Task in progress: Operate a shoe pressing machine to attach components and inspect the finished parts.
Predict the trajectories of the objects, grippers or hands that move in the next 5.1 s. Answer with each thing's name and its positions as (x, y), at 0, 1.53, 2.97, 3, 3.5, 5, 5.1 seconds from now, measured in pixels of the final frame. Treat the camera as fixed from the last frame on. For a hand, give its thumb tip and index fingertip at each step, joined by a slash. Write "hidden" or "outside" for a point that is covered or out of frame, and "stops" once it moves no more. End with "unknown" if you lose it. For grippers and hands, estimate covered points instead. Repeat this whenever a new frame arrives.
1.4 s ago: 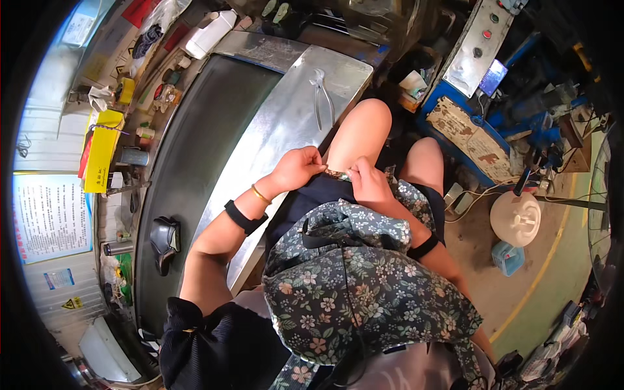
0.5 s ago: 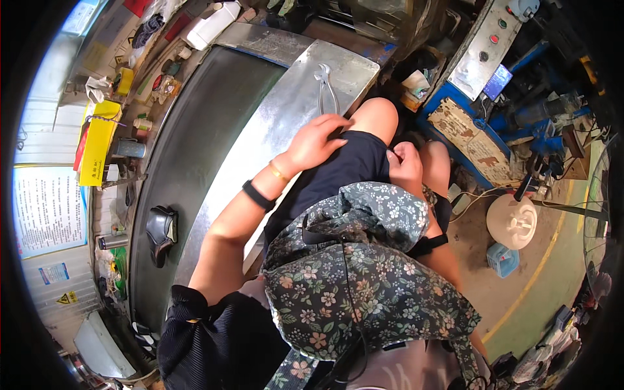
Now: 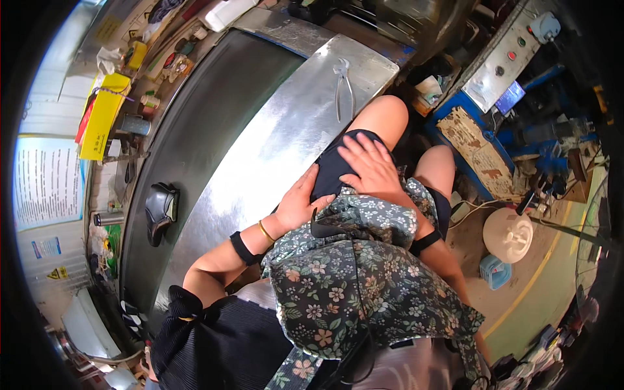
black leather shoe on a last with white insole: (161, 210) (175, 175) (402, 186) (400, 185) (376, 167) (361, 150) (355, 155)
left hand: (331, 200)/(315, 165) (180, 198)/(195, 188) (389, 139)/(384, 89) (389, 139)/(383, 92) (393, 125)/(394, 80) (352, 115)/(340, 119) (349, 124)/(343, 124)
right hand: (343, 181)/(342, 153) (379, 205)/(368, 176) (385, 120)/(389, 104) (383, 119)/(386, 104) (393, 163)/(400, 143) (363, 153)/(397, 132) (360, 157)/(395, 132)

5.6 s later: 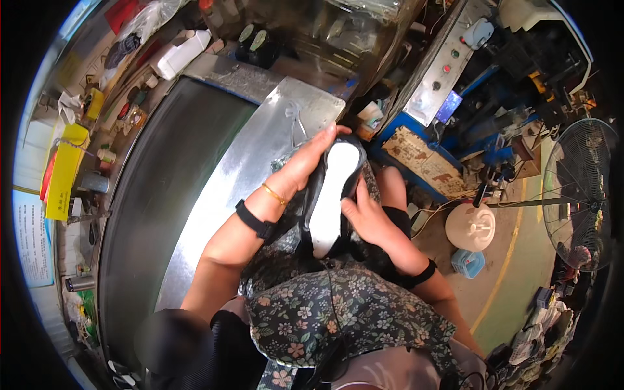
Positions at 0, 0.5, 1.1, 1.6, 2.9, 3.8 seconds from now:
black leather shoe on a last with white insole: (331, 197) (340, 197) (417, 226) (352, 193) (317, 53) (323, 44)
left hand: (336, 131)/(352, 136) (354, 155)/(360, 148) (388, 249)/(414, 204) (276, 171)/(280, 146) (270, 165)/(277, 144) (302, 74)/(314, 61)
right hand: (346, 189)/(358, 164) (366, 147)/(353, 141) (429, 200)/(402, 183) (423, 190)/(403, 179) (426, 200)/(428, 190) (395, 224)/(393, 206)

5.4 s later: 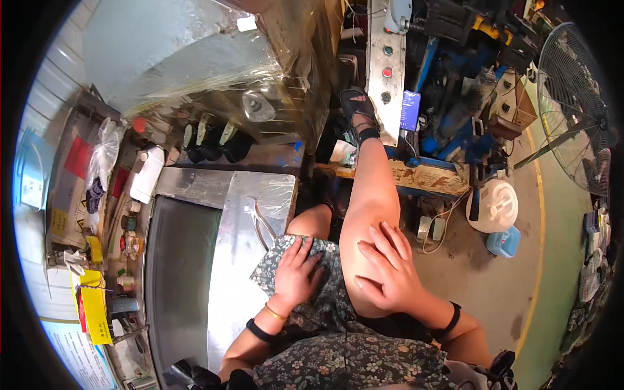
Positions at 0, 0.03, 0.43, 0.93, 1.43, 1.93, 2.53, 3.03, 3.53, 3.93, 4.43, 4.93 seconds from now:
left hand: (320, 271)/(320, 256) (320, 270)/(320, 256) (318, 271)/(317, 259) (317, 270)/(317, 259) (318, 270)/(317, 259) (317, 269)/(316, 258) (365, 286)/(366, 252) (387, 332)/(402, 313) (385, 336)/(401, 327) (388, 325)/(386, 318) (395, 301)/(392, 263) (400, 290)/(401, 267)
right hand: (360, 279)/(363, 247) (362, 279)/(365, 246) (466, 199)/(487, 182) (466, 178)/(461, 183) (538, 188)/(517, 179) (477, 175)/(457, 187) (460, 180)/(462, 186) (463, 179)/(464, 192) (462, 181)/(465, 191) (466, 183)/(474, 189) (466, 179)/(468, 189) (467, 180)/(469, 192)

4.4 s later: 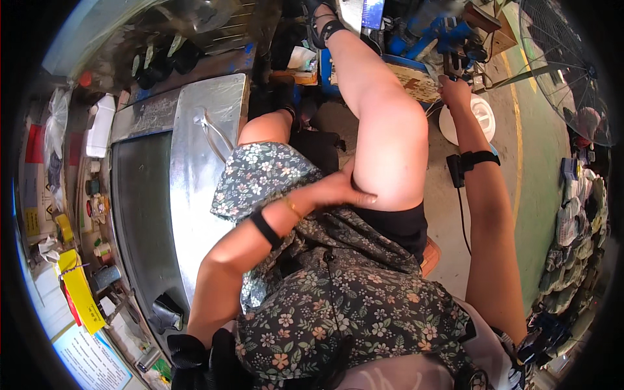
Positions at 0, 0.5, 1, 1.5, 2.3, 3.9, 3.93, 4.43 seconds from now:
left hand: (373, 200)/(365, 158) (378, 187)/(376, 162) (380, 156)/(387, 152) (385, 173)/(392, 160) (386, 152)/(389, 144) (321, 148)/(338, 136) (333, 153)/(342, 147) (355, 163)/(347, 168)

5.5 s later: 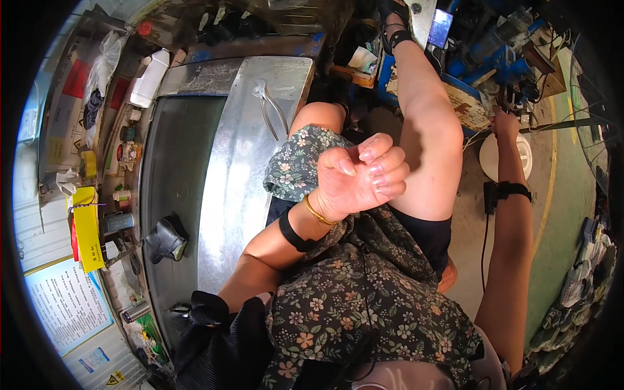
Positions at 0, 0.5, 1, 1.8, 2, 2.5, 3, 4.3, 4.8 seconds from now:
black leather shoe on a last with white insole: (167, 240) (167, 240) (167, 240) (167, 240) (163, 228) (163, 208) (163, 208) (165, 183) (180, 155)
left hand: (345, 169)/(361, 158) (302, 151)/(293, 139) (247, 96)/(227, 83) (196, 219)/(184, 221) (174, 227)/(179, 234) (251, 216)/(246, 207) (221, 206)/(214, 201) (172, 196)/(174, 211) (205, 153)/(178, 155)
right hand: (494, 103)/(495, 116) (496, 103)/(494, 117) (494, 101)/(495, 117) (494, 99)/(499, 108) (495, 101)/(501, 106) (474, 117)/(486, 100) (416, 64)/(413, 59) (312, 171)/(306, 157) (314, 169)/(309, 157)

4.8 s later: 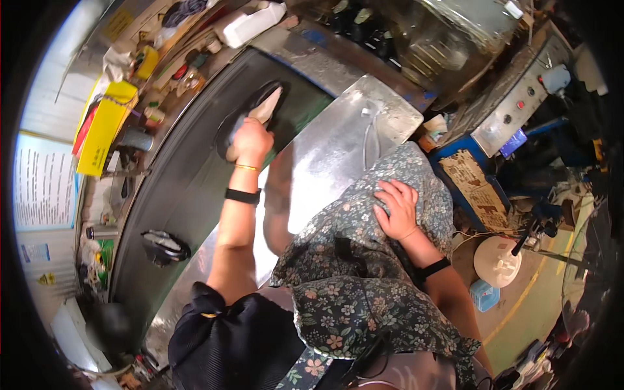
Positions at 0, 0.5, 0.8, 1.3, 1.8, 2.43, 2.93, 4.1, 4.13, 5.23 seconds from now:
black leather shoe on a last with white insole: (252, 117) (272, 115) (252, 125) (424, 239) (422, 245) (414, 232) (416, 232) (403, 227) (402, 228) (408, 233)
left hand: (275, 129)/(245, 114) (281, 119)/(271, 97) (248, 133)/(225, 109) (358, 259)/(363, 206) (412, 201)/(411, 159) (417, 197)/(415, 168) (418, 194)/(418, 167) (406, 158)/(419, 162) (415, 151)/(430, 161) (428, 210)/(430, 170)
right hand: (377, 207)/(379, 195) (374, 205)/(376, 194) (357, 197)/(365, 172) (434, 197)/(446, 178) (407, 195)/(422, 174) (437, 207)/(406, 206) (434, 224)/(416, 215) (401, 229)/(430, 204) (399, 231)/(430, 205) (438, 178)/(430, 165)

